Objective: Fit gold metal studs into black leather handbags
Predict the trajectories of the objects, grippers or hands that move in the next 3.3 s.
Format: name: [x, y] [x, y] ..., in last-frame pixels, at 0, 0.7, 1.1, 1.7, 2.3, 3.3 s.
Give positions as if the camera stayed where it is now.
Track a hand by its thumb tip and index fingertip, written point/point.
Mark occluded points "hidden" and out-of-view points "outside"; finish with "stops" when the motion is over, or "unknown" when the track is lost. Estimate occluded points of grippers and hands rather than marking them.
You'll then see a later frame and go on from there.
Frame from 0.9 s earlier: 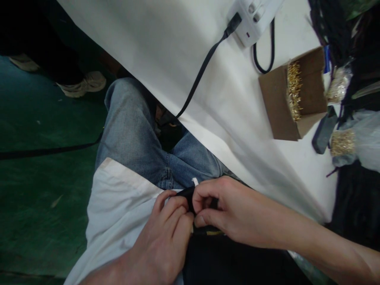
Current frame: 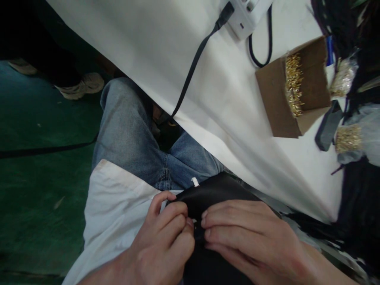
black leather handbag: [223, 237] [222, 238] [217, 244] [215, 247] stops
left hand: [188, 225]/[194, 237] [187, 223]/[192, 240] [183, 220]/[192, 238] [182, 223]/[194, 241] [182, 219]/[192, 235] [182, 219]/[191, 233]
right hand: [213, 243]/[205, 243] [208, 239]/[201, 251] [205, 235]/[200, 245] [207, 232]/[203, 245] [207, 233]/[209, 249] [203, 235]/[208, 246]

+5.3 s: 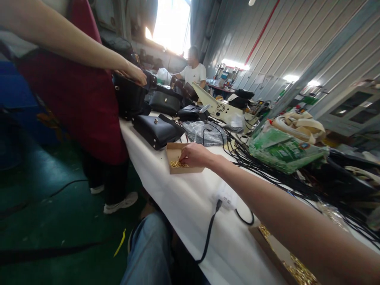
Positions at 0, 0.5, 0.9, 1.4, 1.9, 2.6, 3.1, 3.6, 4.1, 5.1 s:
right hand: [180, 162]/[181, 160] [178, 160]/[183, 162] [190, 153]/[190, 152] outside outside outside outside outside outside outside

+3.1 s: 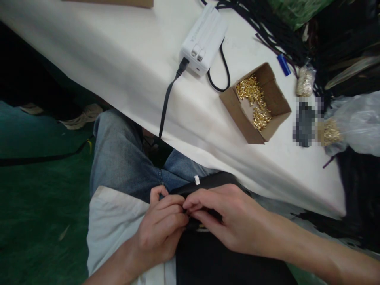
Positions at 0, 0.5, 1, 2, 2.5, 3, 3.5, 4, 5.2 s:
black leather handbag: [223, 245] [220, 244] [220, 244] [220, 245] [220, 249] [217, 246] [204, 252] [200, 250] [213, 263]
left hand: [181, 215]/[188, 229] [181, 211]/[185, 224] [181, 211]/[181, 225] [175, 212]/[177, 224] [174, 217]/[176, 230] [191, 226]/[187, 221] [176, 203]/[182, 211] [176, 194]/[179, 192] [176, 202]/[179, 197]
right hand: [195, 212]/[183, 214] [190, 208]/[188, 210] [190, 209]/[184, 211] [194, 211]/[185, 218] [204, 223]/[187, 230] [195, 240]/[188, 221] [198, 226]/[190, 231] [195, 233]/[180, 237] [195, 224]/[186, 224]

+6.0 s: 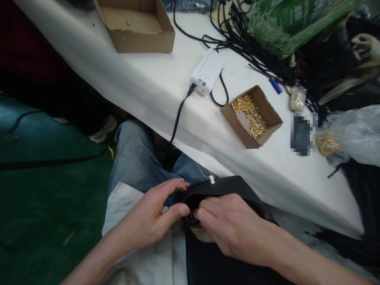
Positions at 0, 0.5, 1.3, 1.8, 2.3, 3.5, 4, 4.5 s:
black leather handbag: [223, 244] [213, 249] [207, 242] [204, 246] [200, 241] [239, 241] [234, 207] [230, 183]
left hand: [189, 207]/[191, 188] [174, 238]/[189, 194] [177, 226]/[182, 196] [169, 228]/[181, 203] [161, 211]/[174, 202] unknown
right hand: [204, 220]/[204, 230] [203, 224]/[190, 227] [230, 218]/[217, 209] [231, 220]/[226, 223] [228, 220]/[218, 222] [241, 184]/[233, 191] unknown

